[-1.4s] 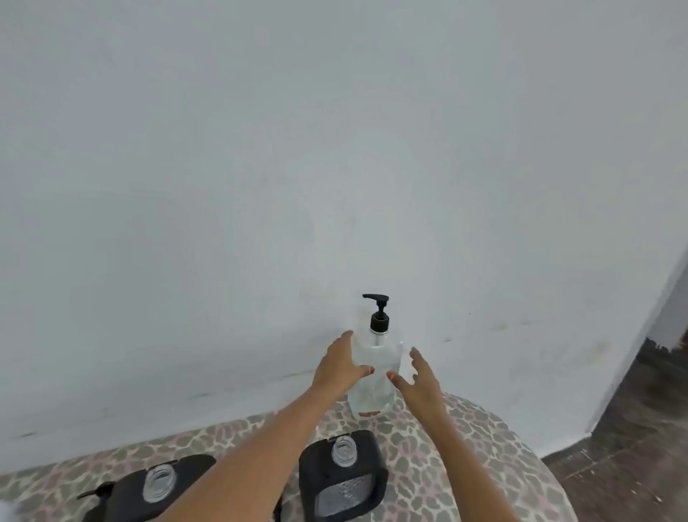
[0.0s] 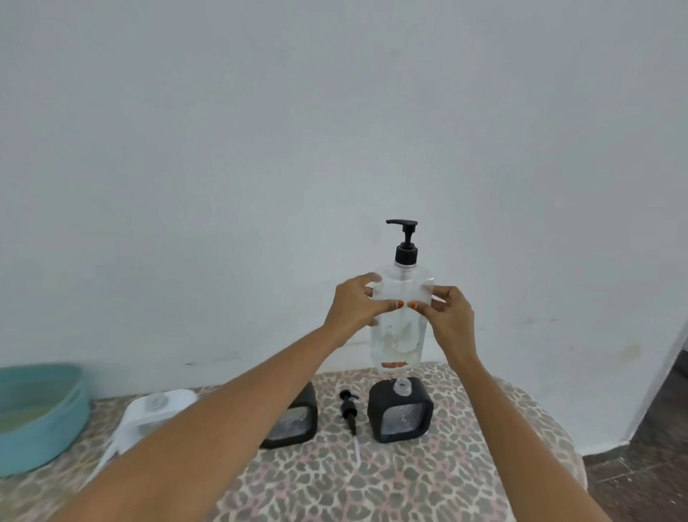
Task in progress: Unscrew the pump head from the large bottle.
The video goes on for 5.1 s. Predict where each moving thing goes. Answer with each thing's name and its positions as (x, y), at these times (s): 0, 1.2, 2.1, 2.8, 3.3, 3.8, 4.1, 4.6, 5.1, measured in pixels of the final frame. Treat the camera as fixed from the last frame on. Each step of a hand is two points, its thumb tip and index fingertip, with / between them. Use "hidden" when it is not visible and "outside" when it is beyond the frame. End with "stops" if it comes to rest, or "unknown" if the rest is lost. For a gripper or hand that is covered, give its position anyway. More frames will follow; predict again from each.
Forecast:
large clear bottle: (400, 317) (246, 486) (244, 487) (236, 493) (236, 496) (237, 494) (238, 492) (246, 485) (246, 483)
black pump head with long tube: (406, 244) (259, 400) (251, 400) (253, 403) (255, 399) (251, 395) (252, 399) (260, 376) (290, 331)
left hand: (402, 304)/(383, 281) (243, 486)/(232, 427) (246, 474)/(235, 417) (248, 477)/(229, 425) (246, 476)/(228, 426) (247, 479)/(229, 426) (248, 477)/(228, 425) (248, 476)/(230, 415) (247, 477)/(232, 417)
right hand: (410, 300)/(427, 289) (258, 472)/(285, 446) (234, 429)/(241, 406) (225, 432)/(245, 398) (223, 426)/(247, 385) (225, 421)/(254, 389) (229, 426)/(249, 390) (242, 397)/(252, 377) (270, 343)/(285, 321)

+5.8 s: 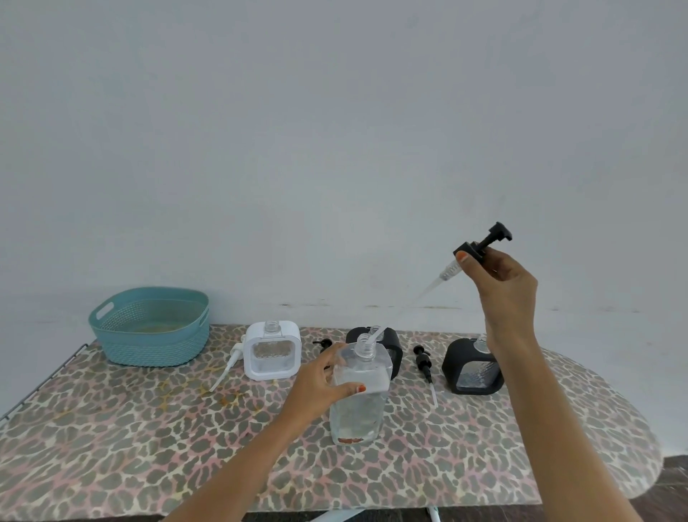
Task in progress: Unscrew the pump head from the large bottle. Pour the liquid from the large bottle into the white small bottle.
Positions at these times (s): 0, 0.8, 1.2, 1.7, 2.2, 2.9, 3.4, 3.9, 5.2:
large clear bottle: (360, 393) (360, 392) (361, 392) (360, 392) (359, 387) (361, 391) (368, 369) (350, 328) (357, 331)
black pump head with long tube: (474, 251) (534, 405) (524, 428) (348, 423) stops
small white square bottle: (272, 351) (272, 351) (272, 351) (272, 351) (272, 351) (274, 353) (267, 373) (273, 400) (283, 402)
left hand: (363, 388)/(347, 344) (361, 387)/(345, 340) (360, 388)/(343, 340) (366, 387)/(351, 341) (266, 352)/(240, 325) (274, 356)/(255, 336) (259, 375)/(252, 344) (271, 395)/(267, 356) (278, 392)/(279, 353)
right hand: (462, 250)/(469, 243) (514, 397)/(519, 418) (498, 419)/(509, 445) (357, 416)/(371, 355) (347, 410)/(354, 372) (347, 415)/(357, 373) (352, 385)/(376, 342) (341, 352)/(354, 308) (350, 347)/(351, 314)

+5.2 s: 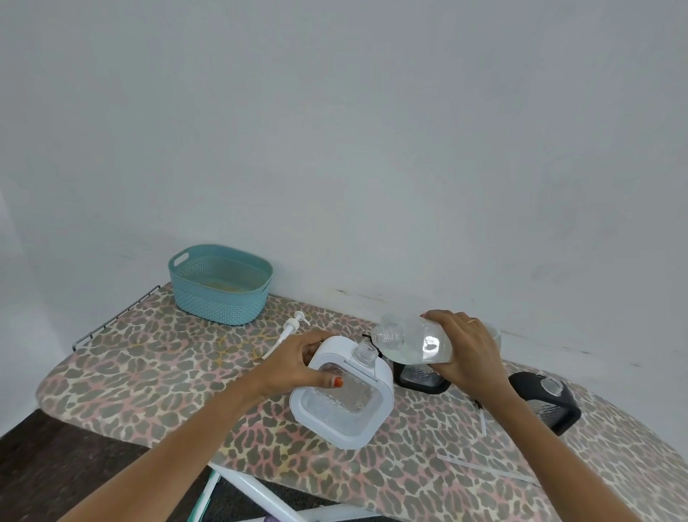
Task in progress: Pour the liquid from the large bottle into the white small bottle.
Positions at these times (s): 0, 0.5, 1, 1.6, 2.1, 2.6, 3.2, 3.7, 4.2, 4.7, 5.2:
large clear bottle: (430, 340) (431, 342) (433, 341) (435, 339) (436, 337) (437, 337) (442, 336) (443, 334) stops
small white square bottle: (343, 393) (344, 394) (344, 395) (344, 395) (342, 396) (345, 395) (350, 395) (351, 396) stops
left hand: (340, 381)/(348, 343) (339, 382)/(348, 347) (347, 386)/(351, 350) (340, 383)/(348, 349) (348, 387)/(348, 350) (349, 382)/(348, 351) (349, 386)/(350, 353) (350, 387)/(349, 354) (353, 387)/(351, 356) (359, 390)/(354, 357) (354, 391)/(352, 358)
right hand: (419, 354)/(427, 321) (422, 358)/(427, 320) (425, 356)/(427, 318) (428, 354)/(429, 318) (432, 352)/(431, 316) (432, 351)/(432, 316) (435, 352)/(436, 315) stops

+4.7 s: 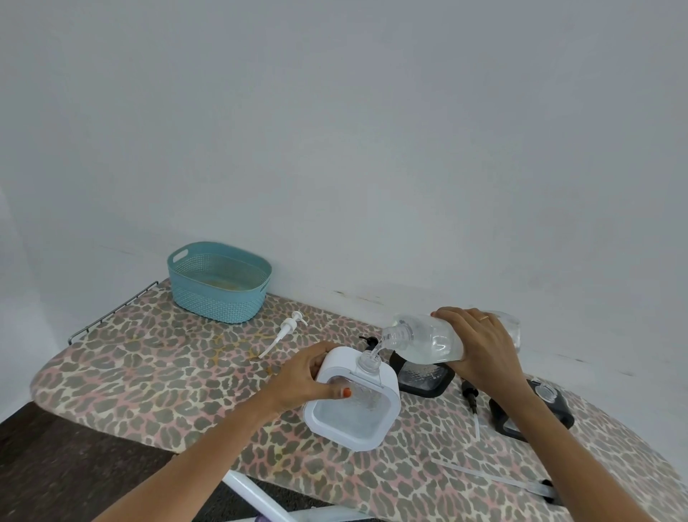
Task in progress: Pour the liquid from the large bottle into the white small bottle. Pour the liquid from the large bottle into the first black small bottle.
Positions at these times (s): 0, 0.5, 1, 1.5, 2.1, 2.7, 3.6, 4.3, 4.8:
large clear bottle: (446, 338) (445, 339) (444, 341) (436, 346) (444, 370) (438, 381) (462, 395) (527, 430) (514, 427)
small white square bottle: (353, 399) (352, 399) (354, 399) (356, 399) (348, 369) (328, 337) stops
small black square bottle: (421, 377) (421, 377) (421, 377) (421, 377) (421, 377) (421, 377) (421, 377) (460, 356) (458, 355)
left hand: (356, 391)/(351, 358) (350, 392)/(350, 359) (356, 394)/(352, 359) (357, 392)/(353, 356) (346, 368)/(337, 336) (320, 339)/(317, 312) (334, 313)/(329, 286) (419, 376)/(411, 336) (419, 376)/(412, 345)
right hand: (437, 355)/(439, 317) (435, 356)/(437, 318) (437, 357)/(436, 320) (434, 367)/(434, 329) (424, 390)/(458, 356) (412, 397)/(448, 364) (433, 407)/(474, 379) (498, 447)/(538, 417) (488, 444)/(524, 414)

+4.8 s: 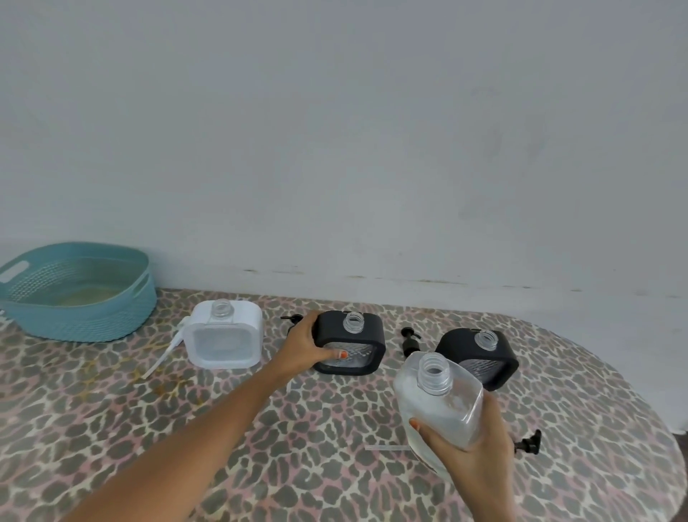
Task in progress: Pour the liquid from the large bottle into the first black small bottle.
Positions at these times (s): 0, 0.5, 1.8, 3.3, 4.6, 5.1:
large clear bottle: (439, 407) (436, 377) (335, 342) (352, 334) (367, 331) (369, 331)
small black square bottle: (348, 343) (296, 369) (227, 431) (235, 425) (244, 428) (245, 429)
left hand: (345, 353)/(333, 318) (290, 369)/(286, 323) (222, 431)/(230, 368) (227, 427)/(231, 372) (236, 430)/(240, 375) (238, 430)/(242, 374)
right hand: (409, 434)/(448, 389) (405, 402)/(446, 352) (332, 368)/(330, 319) (349, 355)/(338, 313) (365, 354)/(350, 308) (368, 356)/(353, 308)

